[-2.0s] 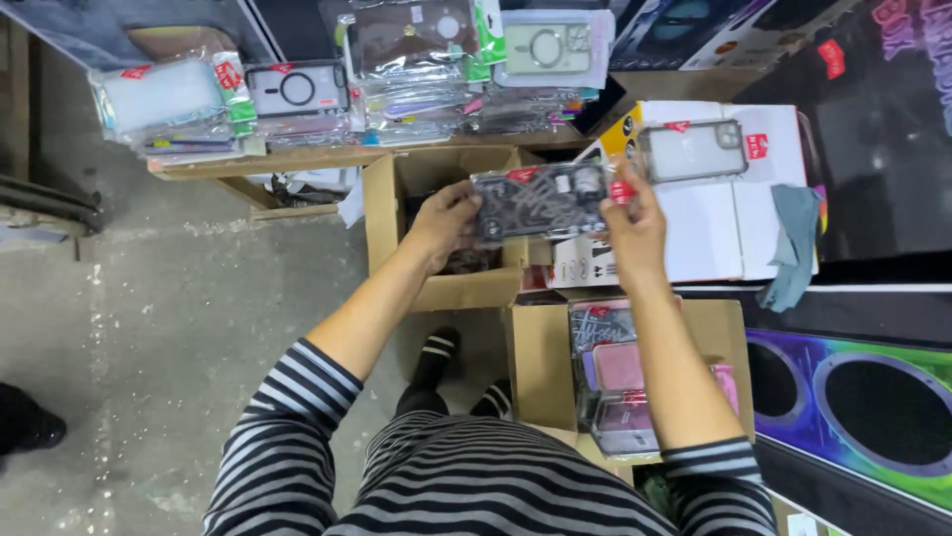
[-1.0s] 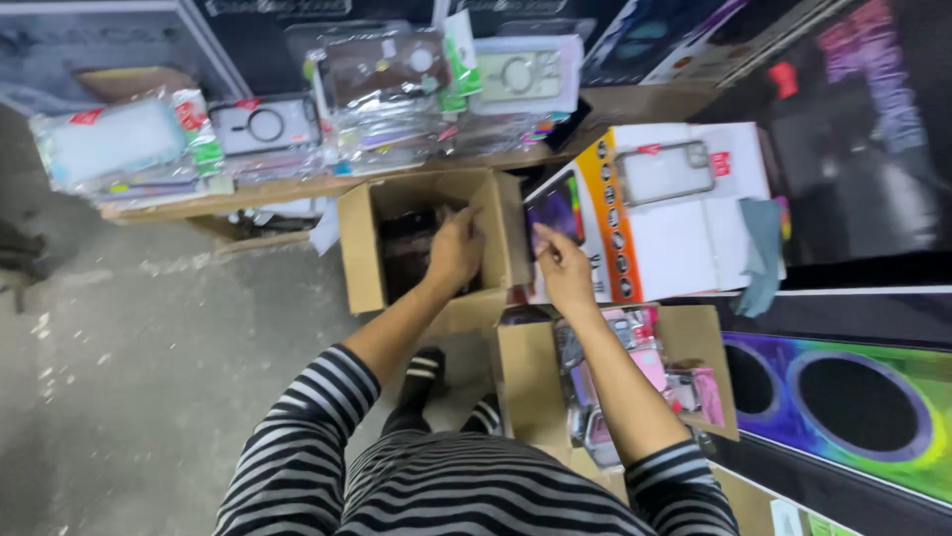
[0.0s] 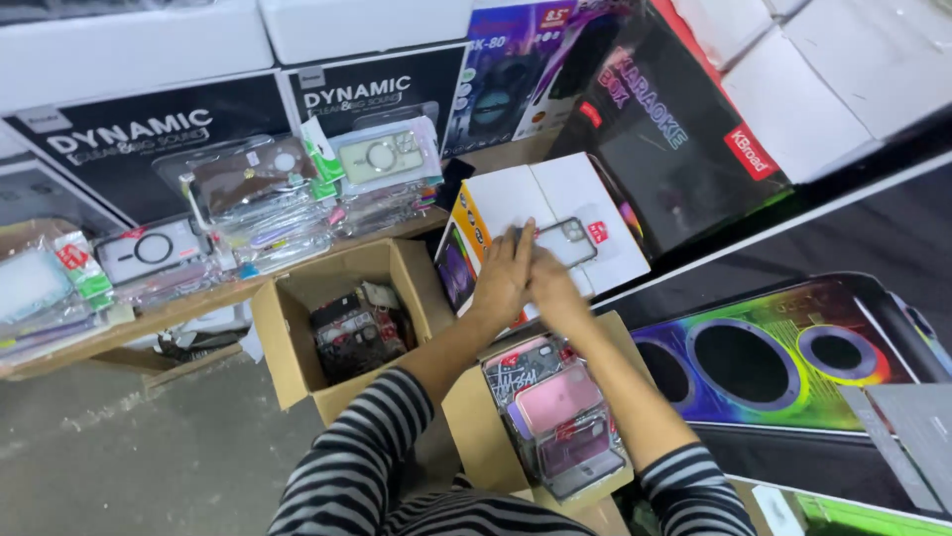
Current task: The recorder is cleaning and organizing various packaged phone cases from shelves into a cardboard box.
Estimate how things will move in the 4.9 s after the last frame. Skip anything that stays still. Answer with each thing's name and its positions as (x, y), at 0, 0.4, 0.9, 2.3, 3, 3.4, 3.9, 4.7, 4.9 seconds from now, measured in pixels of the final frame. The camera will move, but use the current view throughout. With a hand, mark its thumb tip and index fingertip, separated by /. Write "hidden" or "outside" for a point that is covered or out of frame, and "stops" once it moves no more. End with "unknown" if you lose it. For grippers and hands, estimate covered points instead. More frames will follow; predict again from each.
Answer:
clear grey-edged phone case in plastic: (553, 247) (549, 255) (552, 253) (522, 257) (509, 263) (469, 272) (379, 331) (365, 344) (387, 315)
grey-blue cleaning cloth: (575, 227) (550, 222) (590, 219) (571, 215) (595, 232) (614, 240) stops
left hand: (533, 286)/(529, 219) (544, 298)/(523, 228) (542, 295)/(536, 255) (489, 261)/(477, 252) (470, 280)/(463, 264) (411, 306)/(426, 288) (337, 355)/(316, 339) (335, 364)/(318, 346) (361, 339)/(354, 336)
right hand: (529, 275)/(517, 266) (550, 246)/(546, 230) (590, 250)/(586, 227) (569, 258)/(571, 227) (602, 261)/(599, 244) (525, 249)/(524, 236) (421, 316)/(438, 284) (401, 336)/(407, 326) (409, 315)/(411, 305)

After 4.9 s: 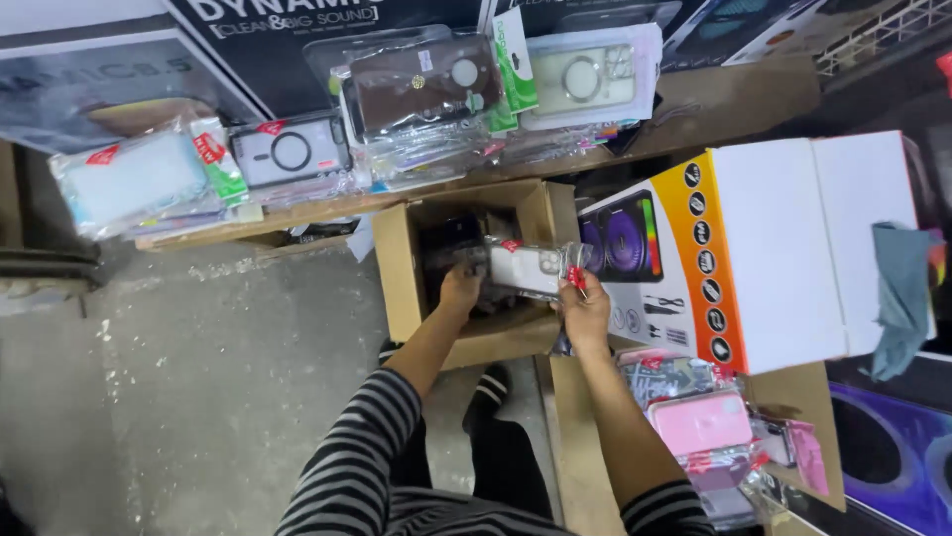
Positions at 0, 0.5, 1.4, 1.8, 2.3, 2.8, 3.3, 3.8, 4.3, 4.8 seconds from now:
black patterned phone case in plastic: (471, 275) (471, 275) (471, 275) (497, 256) (491, 262) stops
clear grey-edged phone case in plastic: (528, 268) (546, 240) (533, 253) hidden hidden hidden hidden hidden hidden hidden
grey-blue cleaning cloth: (901, 295) (901, 295) (901, 295) (901, 295) (901, 295) (901, 295) (901, 295) (901, 295) (901, 295) (935, 305)
brown phone case in green-tagged packet: (424, 86) (424, 86) (424, 86) (424, 86) (462, 79) (457, 67) (447, 75) (541, 99) outside outside
stack of packaged cases with black case: hidden hidden hidden hidden (475, 113) (474, 106) (461, 111) (535, 132) (856, 202) (911, 212)
left hand: (482, 275)/(473, 267) (515, 253)/(507, 255) (527, 280)/(532, 268) (464, 217)/(468, 207) (428, 97)/(403, 107) (439, 96)/(411, 98) (423, 103)/(409, 110) (496, 141)/(456, 123) (823, 205)/(741, 178) (842, 201)/(846, 116)
right hand: (562, 284)/(566, 272) (554, 257)/(559, 247) (559, 283)/(564, 260) (531, 231)/(532, 219) (525, 128)/(518, 142) (518, 115)/(507, 139) (512, 115)/(490, 131) (611, 152)/(586, 117) outside/(874, 210) (869, 252)/(889, 229)

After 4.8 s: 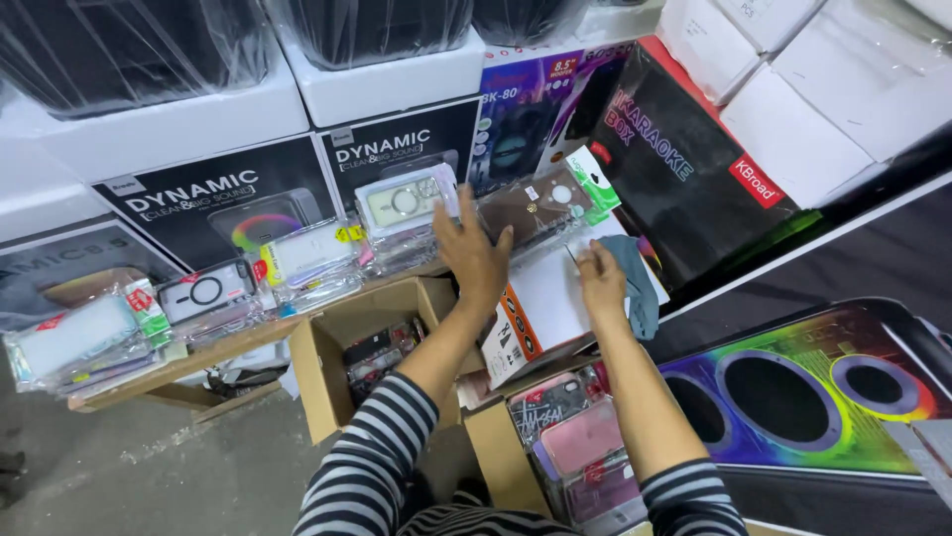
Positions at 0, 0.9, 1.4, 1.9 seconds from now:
grey-blue cleaning cloth: (635, 281) (729, 277) (568, 292) (564, 279)
brown phone case in green-tagged packet: (535, 210) (628, 276) (596, 294) (588, 297)
left hand: (509, 231)/(463, 185) (597, 320)/(601, 247) (560, 337)/(554, 277) (557, 342)/(543, 276)
right hand: (577, 261)/(588, 244) (725, 300)/(738, 276) (564, 338)/(552, 329) (573, 328)/(554, 296)

